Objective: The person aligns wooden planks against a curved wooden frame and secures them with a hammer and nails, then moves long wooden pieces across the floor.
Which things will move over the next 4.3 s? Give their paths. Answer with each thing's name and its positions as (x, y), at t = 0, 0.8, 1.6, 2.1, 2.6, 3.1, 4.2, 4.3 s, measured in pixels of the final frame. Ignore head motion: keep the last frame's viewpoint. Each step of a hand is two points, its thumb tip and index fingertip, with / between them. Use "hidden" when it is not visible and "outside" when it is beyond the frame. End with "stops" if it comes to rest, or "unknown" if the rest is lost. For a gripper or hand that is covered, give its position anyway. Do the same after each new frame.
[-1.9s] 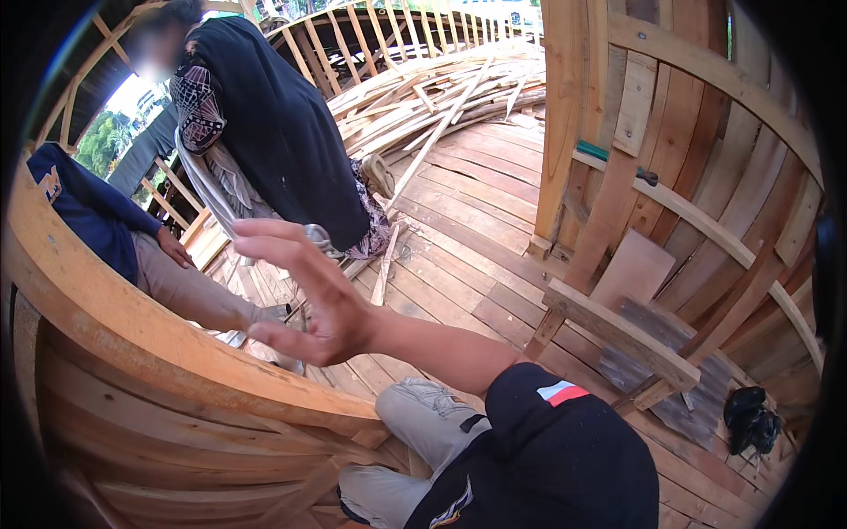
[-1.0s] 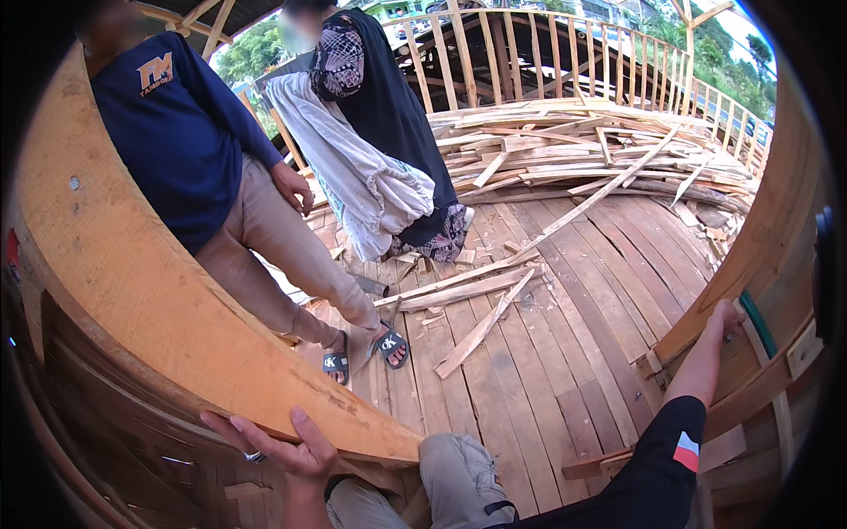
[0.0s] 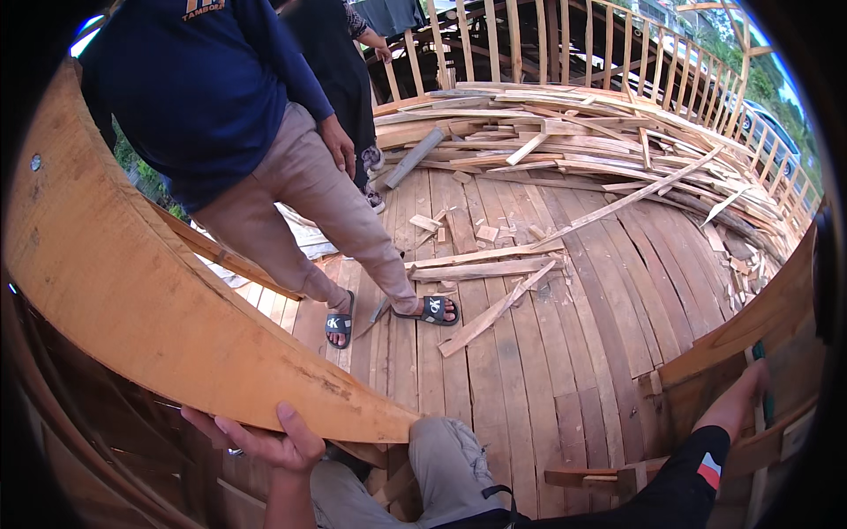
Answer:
green-handled pincers: (764, 380) (762, 370) (716, 388) (658, 402) outside (274, 528) (248, 458) (247, 454)
left hand: (271, 412)/(213, 411) (292, 403)/(241, 402) (295, 385)/(253, 385) (282, 382)/(242, 372) (288, 388)/(264, 380) (291, 456)/(287, 436) (272, 443)/(278, 431) (270, 439)/(277, 428)
right hand: (768, 363)/(768, 383) (767, 347)/(771, 364) (715, 319)/(736, 325) (629, 364)/(646, 371) (479, 518)/(479, 514) outside (287, 463)/(288, 442) (285, 459)/(286, 439)

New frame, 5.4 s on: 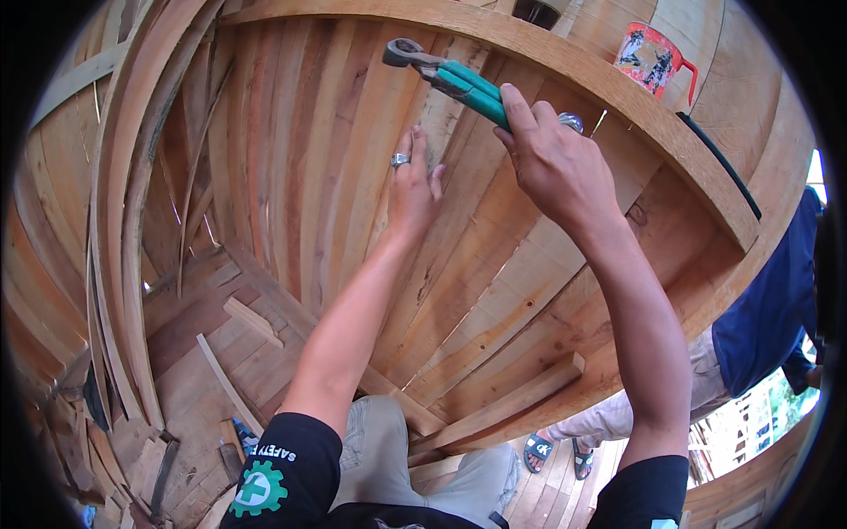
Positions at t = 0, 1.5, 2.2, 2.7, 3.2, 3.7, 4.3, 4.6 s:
green-handled pincers: (466, 87) (498, 81) (507, 84) (492, 79) (508, 81) (517, 85) (503, 205) (449, 283)
left hand: (439, 164)/(417, 127) (440, 167)/(423, 131) (441, 166)/(423, 131) (440, 165)/(424, 129) (441, 168)/(429, 131) (443, 166)/(428, 132) (440, 174)/(419, 135) (444, 180)/(424, 143)
right hand: (509, 126)/(527, 104) (522, 114)/(537, 104) (529, 119)/(544, 113) (522, 114)/(533, 110) (529, 118)/(545, 113) (535, 121)/(554, 116) (493, 230)/(492, 228) (441, 295)/(439, 297)

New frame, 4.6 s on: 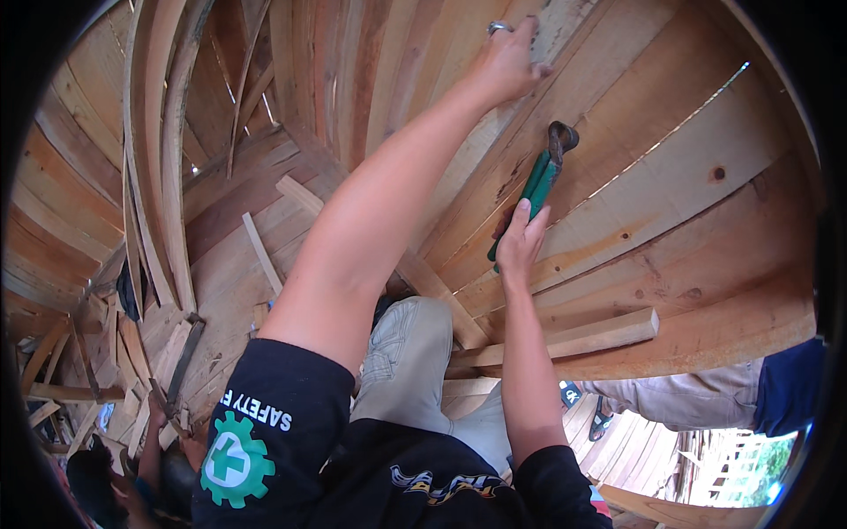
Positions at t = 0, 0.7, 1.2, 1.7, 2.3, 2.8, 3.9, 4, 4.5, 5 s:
green-handled pincers: (537, 188) (516, 197) (506, 338) (499, 361) (452, 297) (390, 248) (388, 267) (385, 276) hidden hidden
left hand: (552, 70)/(532, 25) (548, 63)/(528, 18) (471, 182)/(439, 157) (477, 191)/(447, 167) (477, 191)/(448, 168) (469, 193)/(441, 167) stops
right hand: (527, 199)/(521, 202) (504, 214)/(503, 218) (497, 354)/(501, 348) (491, 375)/(495, 375) (444, 301)/(447, 297) (379, 260)/(394, 251) (377, 264)/(390, 267) (376, 264)/(389, 267) (365, 247)/(384, 256) (366, 246)/(384, 260)

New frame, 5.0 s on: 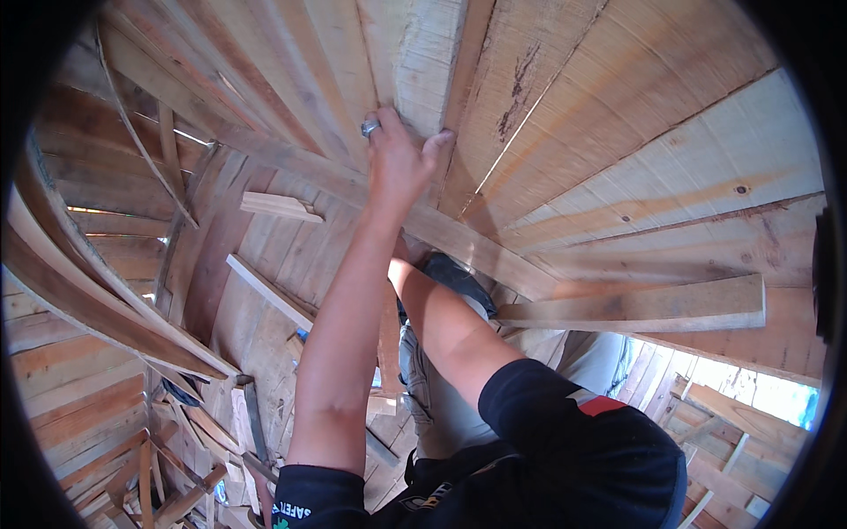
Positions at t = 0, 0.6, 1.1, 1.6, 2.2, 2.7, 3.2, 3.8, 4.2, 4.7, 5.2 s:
green-handled pincers: hidden hidden hidden (426, 292) (520, 333) outside hidden hidden (534, 354) (547, 364) (550, 372)
left hand: (451, 134)/(396, 116) (441, 136)/(391, 116) (434, 138)/(387, 119) (441, 136)/(389, 111) unknown
right hand: (363, 230)/(392, 231) (356, 232)/(388, 232) (356, 242)/(375, 242) (407, 292)/(412, 290) (514, 361)/(518, 335) (650, 152)/(648, 15) unknown

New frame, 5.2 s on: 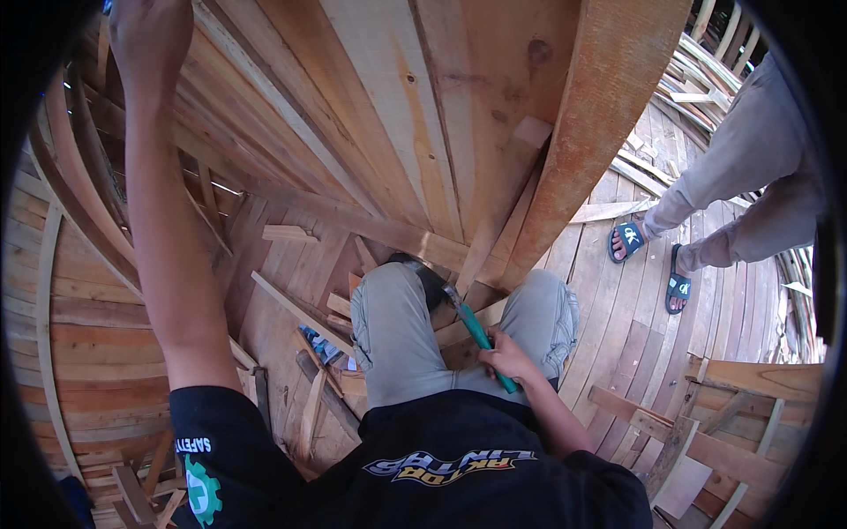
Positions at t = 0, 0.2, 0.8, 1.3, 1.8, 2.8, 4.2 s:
green-handled pincers: (478, 332) (484, 338) (523, 342) (522, 334) (521, 333) (513, 330) hidden
short square wooden batten: (500, 205) (500, 205) (470, 196) (251, 256) (300, 287) (317, 294) (317, 294)
right hand: (479, 356)/(478, 344) (485, 365)/(482, 348) (525, 367)/(519, 347) (526, 358)/(519, 339) (522, 353)/(519, 337) (514, 352)/(514, 339) (544, 315)/(555, 287)

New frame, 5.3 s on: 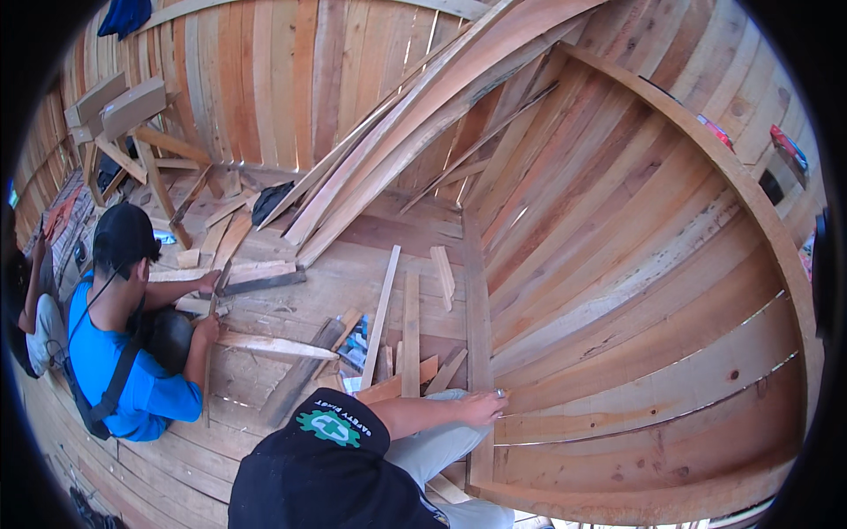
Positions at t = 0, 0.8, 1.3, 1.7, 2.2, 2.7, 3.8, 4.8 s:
green-handled pincers: hidden hidden hidden hidden hidden hidden outside (603, 516)
left hand: (498, 413)/(499, 408) (416, 199)/(409, 186) (384, 155)/(370, 137) (379, 149)/(370, 137) (374, 144)/(369, 142) (378, 146)/(372, 143) (393, 183)/(383, 161) (450, 429)/(465, 421)
right hand: outside (637, 526)/outside outside outside outside outside outside (614, 504)/(632, 514)

